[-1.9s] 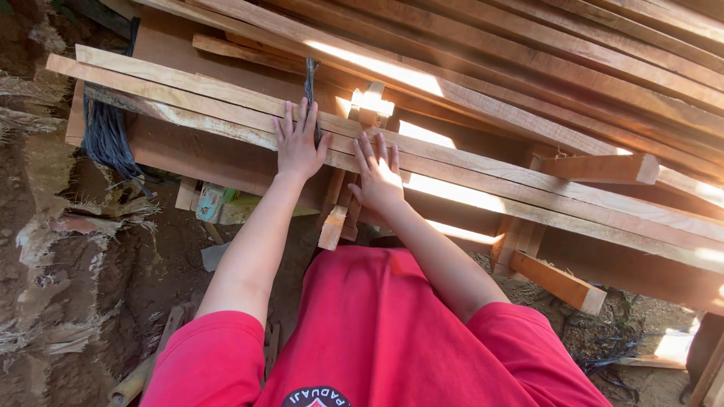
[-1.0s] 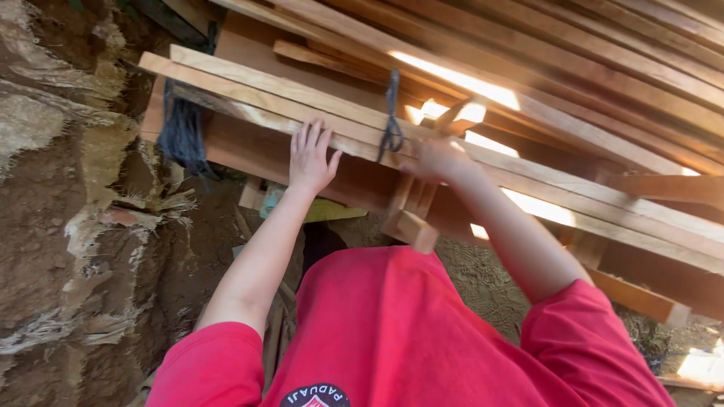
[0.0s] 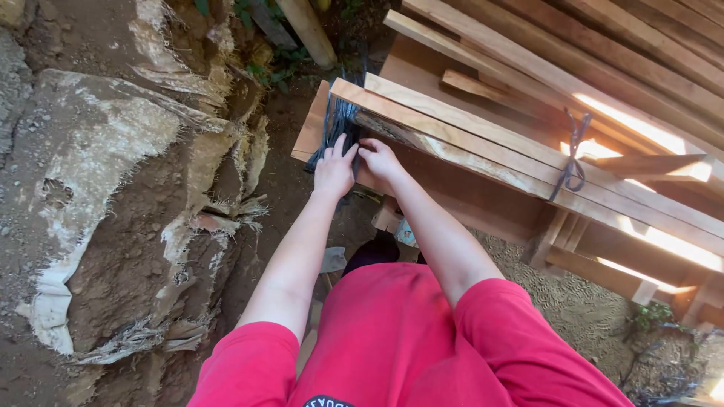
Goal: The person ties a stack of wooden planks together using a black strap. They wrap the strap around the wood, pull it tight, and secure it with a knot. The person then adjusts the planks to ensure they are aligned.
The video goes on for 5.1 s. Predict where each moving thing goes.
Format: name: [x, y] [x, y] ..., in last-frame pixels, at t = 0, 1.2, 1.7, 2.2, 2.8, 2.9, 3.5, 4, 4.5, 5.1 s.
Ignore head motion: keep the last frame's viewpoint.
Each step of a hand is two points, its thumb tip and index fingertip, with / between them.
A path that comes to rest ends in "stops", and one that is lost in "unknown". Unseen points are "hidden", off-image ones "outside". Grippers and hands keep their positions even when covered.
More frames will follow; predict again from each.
black strap: [343, 141] [558, 185] [684, 257] outside outside outside outside outside [670, 313] [614, 304]
stack of light wooden planks: [633, 215] [633, 215] [633, 215] [632, 229] [630, 234] [632, 237] [643, 239] [666, 242] [657, 235] [665, 241]
left hand: [352, 163]/[357, 148] [406, 162]/[400, 160] [682, 263]/[672, 251] [718, 292]/outside [699, 287]/outside [696, 288]/outside [695, 286]/outside [695, 286]/outside [694, 282]/outside outside/[710, 238]
right hand: [356, 150]/[357, 142] [539, 175]/[537, 179] [672, 262]/[660, 274] outside outside outside outside outside [691, 314]/[676, 316] [647, 289]/[643, 290]

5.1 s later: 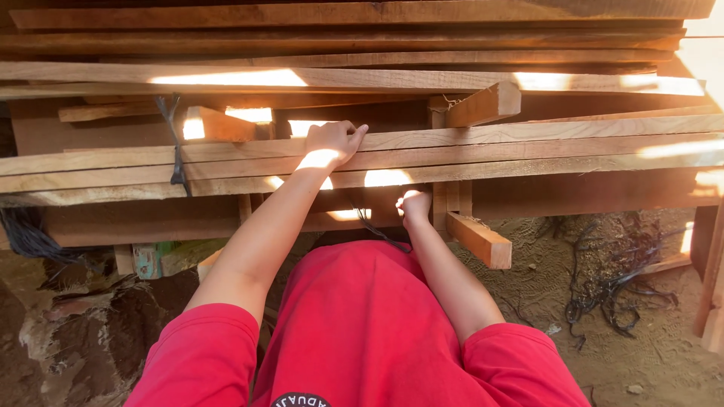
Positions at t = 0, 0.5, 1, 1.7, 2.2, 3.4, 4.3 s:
black strap: [379, 226] [375, 212] [380, 180] [381, 149] [369, 122] [377, 127] [378, 113]
left hand: [364, 129]/[353, 137] [385, 129]/[364, 134] [386, 105]/[381, 115] [374, 125]/[369, 143] [369, 119]/[377, 138] [369, 142]/[375, 136] [377, 122]/[370, 132]
right hand: [407, 195]/[402, 198] [389, 196]/[387, 198] [372, 200]/[378, 213] [388, 99]/[378, 108] [366, 142]/[372, 135] [373, 126]/[370, 128] [386, 110]/[380, 110]

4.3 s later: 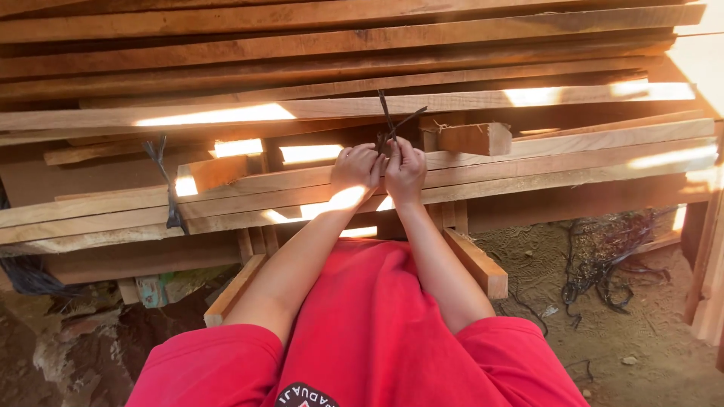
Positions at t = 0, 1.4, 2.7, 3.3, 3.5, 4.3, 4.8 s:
black strap: [385, 145] [395, 175] [381, 154] [385, 151] [376, 150] [384, 172] [378, 159]
left hand: [384, 153]/[377, 162] [381, 152]/[372, 161] [388, 153]/[383, 157] [394, 146]/[393, 149] [367, 132]/[358, 119] [381, 152]/[378, 160] [379, 159]/[382, 155]
right hand: [393, 143]/[387, 142] [400, 124]/[388, 128] [389, 167]/[387, 162] [382, 163]/[379, 163] [383, 159]/[381, 162] [390, 153]/[384, 160] [375, 169]/[383, 155]

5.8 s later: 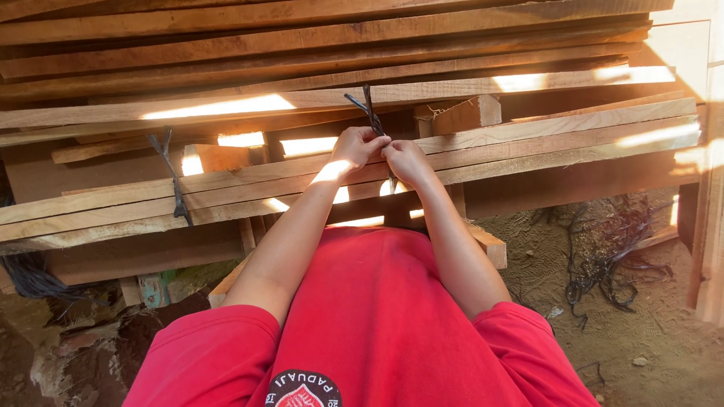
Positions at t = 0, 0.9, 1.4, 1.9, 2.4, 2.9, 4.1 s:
left hand: [388, 140]/[384, 143] [387, 139]/[384, 142] [385, 138]/[383, 143] [385, 137]/[381, 144] [386, 135]/[382, 145] [387, 129]/[383, 141] [384, 121]/[385, 135]
right hand: [384, 151]/[380, 159] [381, 144]/[378, 155] [375, 153]/[382, 163] [377, 158]/[384, 163] [393, 151]/[395, 152] [386, 149]/[396, 158] [382, 165]/[389, 174]

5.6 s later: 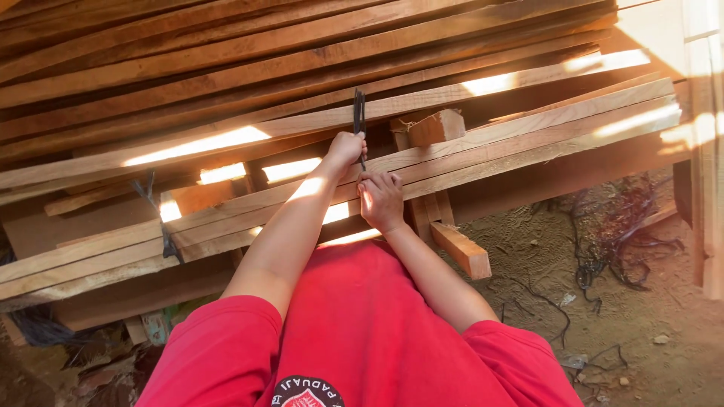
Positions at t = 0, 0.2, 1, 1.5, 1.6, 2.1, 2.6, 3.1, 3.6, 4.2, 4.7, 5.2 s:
left hand: [361, 133]/[366, 146] [362, 139]/[366, 150] [363, 140]/[368, 148] [375, 165]/[372, 163] [373, 165]/[371, 162] [373, 151]/[373, 157] [376, 148]/[375, 154] [374, 166]/[373, 164] [360, 112]/[368, 125] [367, 153]/[361, 153] [367, 153]/[376, 167] [367, 153]/[374, 158]
right hand: [358, 182]/[362, 193] [362, 175]/[361, 190] [364, 177]/[368, 189] [363, 181]/[368, 189] [364, 181]/[370, 189] [365, 183]/[369, 194] [364, 182]/[369, 192] [364, 183]/[368, 192] [365, 183]/[370, 193] [366, 183]/[371, 190] [366, 184]/[370, 191] [374, 177]/[373, 192]

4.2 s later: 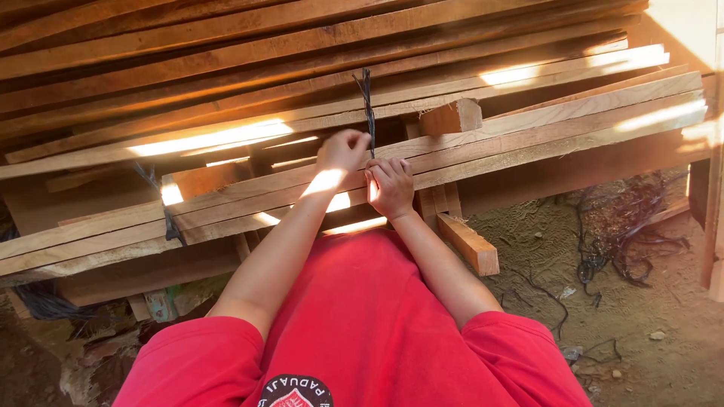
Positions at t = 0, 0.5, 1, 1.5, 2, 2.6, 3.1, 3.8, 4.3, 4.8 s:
black strap: [372, 150] [372, 152] [372, 151] [371, 147] [369, 133] [372, 146] [372, 158] [372, 143] stops
left hand: [368, 137]/[362, 136] [368, 137]/[377, 152] [369, 137]/[377, 143] [371, 123]/[379, 134] [374, 108]/[372, 127] [362, 141]/[369, 137] [372, 149]/[373, 140] stops
right hand: [365, 168]/[369, 176] [365, 169]/[368, 177] [372, 163]/[371, 179] [376, 163]/[373, 180] [367, 139]/[367, 136] [366, 138]/[369, 150] [371, 142]/[369, 143] [370, 148]/[365, 138] [374, 148]/[373, 146] [361, 158]/[372, 156]

